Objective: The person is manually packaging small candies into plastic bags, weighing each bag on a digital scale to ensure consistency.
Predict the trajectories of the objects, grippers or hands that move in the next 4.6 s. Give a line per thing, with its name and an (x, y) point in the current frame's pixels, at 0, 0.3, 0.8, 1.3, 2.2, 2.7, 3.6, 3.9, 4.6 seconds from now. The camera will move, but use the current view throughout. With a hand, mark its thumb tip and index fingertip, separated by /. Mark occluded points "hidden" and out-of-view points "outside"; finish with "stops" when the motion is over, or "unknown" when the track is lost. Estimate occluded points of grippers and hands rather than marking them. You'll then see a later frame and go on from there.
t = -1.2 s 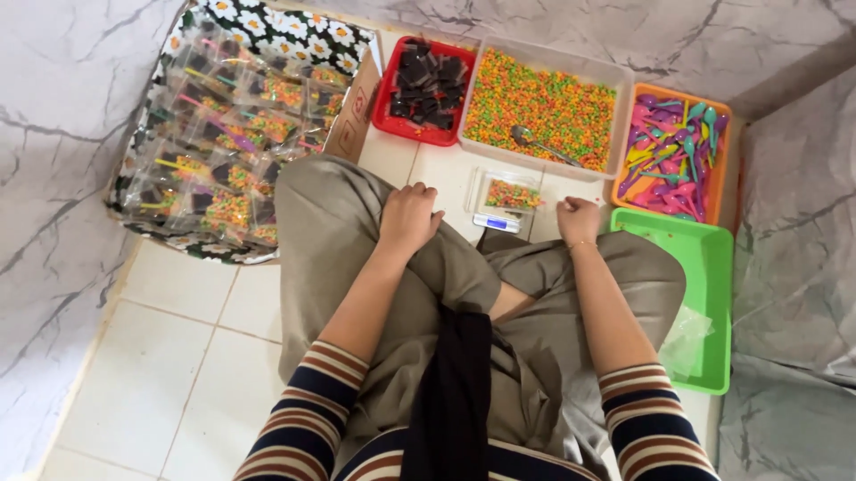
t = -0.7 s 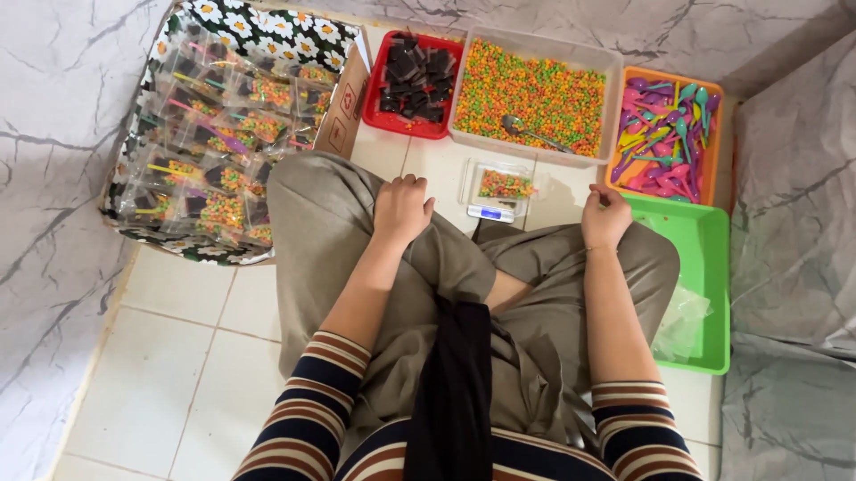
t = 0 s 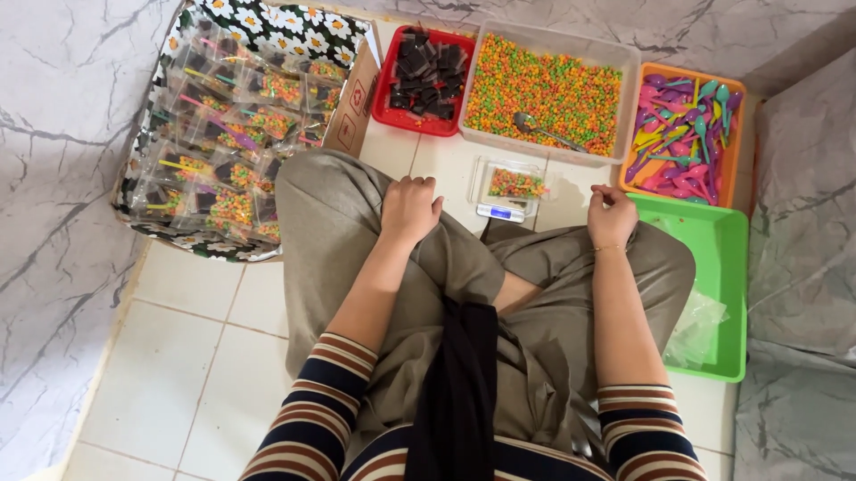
clear plastic bag of colorful candies: (516, 184) (516, 184) (513, 175) (421, 72) (401, 82) (448, 104) (516, 186) (519, 190) (525, 205)
small dark chocolate packet: hidden hidden hidden hidden hidden (454, 93) (523, 170) (530, 183) (543, 204)
left hand: (440, 198)/(429, 192) (442, 193)/(431, 187) (502, 191)/(507, 132) (435, 81)/(411, 28) (413, 96)/(386, 41) (465, 122)/(461, 61) (522, 157)/(522, 154) (530, 165)/(532, 163) (544, 185)/(548, 187)
right hand: (597, 194)/(595, 189) (583, 191)/(584, 185) (532, 178)/(539, 178) (477, 55)/(474, 46) (448, 94)/(446, 80) (470, 99)/(467, 88) (532, 166)/(554, 150) (539, 180)/(549, 173) (550, 199)/(559, 195)

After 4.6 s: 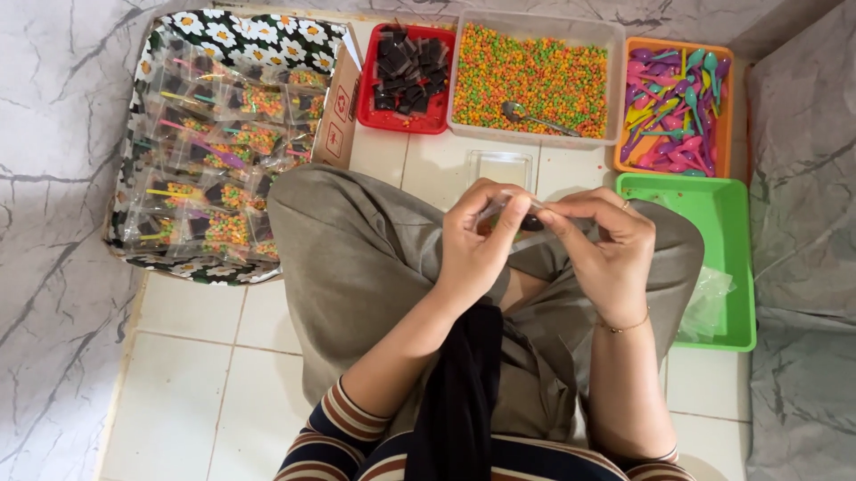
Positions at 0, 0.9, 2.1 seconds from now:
clear plastic bag of colorful candies: (515, 216) (506, 219) (246, 101)
small dark chocolate packet: (531, 220) (512, 215) (237, 91)
left hand: (530, 202)/(534, 203) (519, 194)/(518, 187) (245, 100)/(230, 100)
right hand: (538, 212)/(548, 208) (530, 203)/(538, 197) (533, 189)/(543, 163)

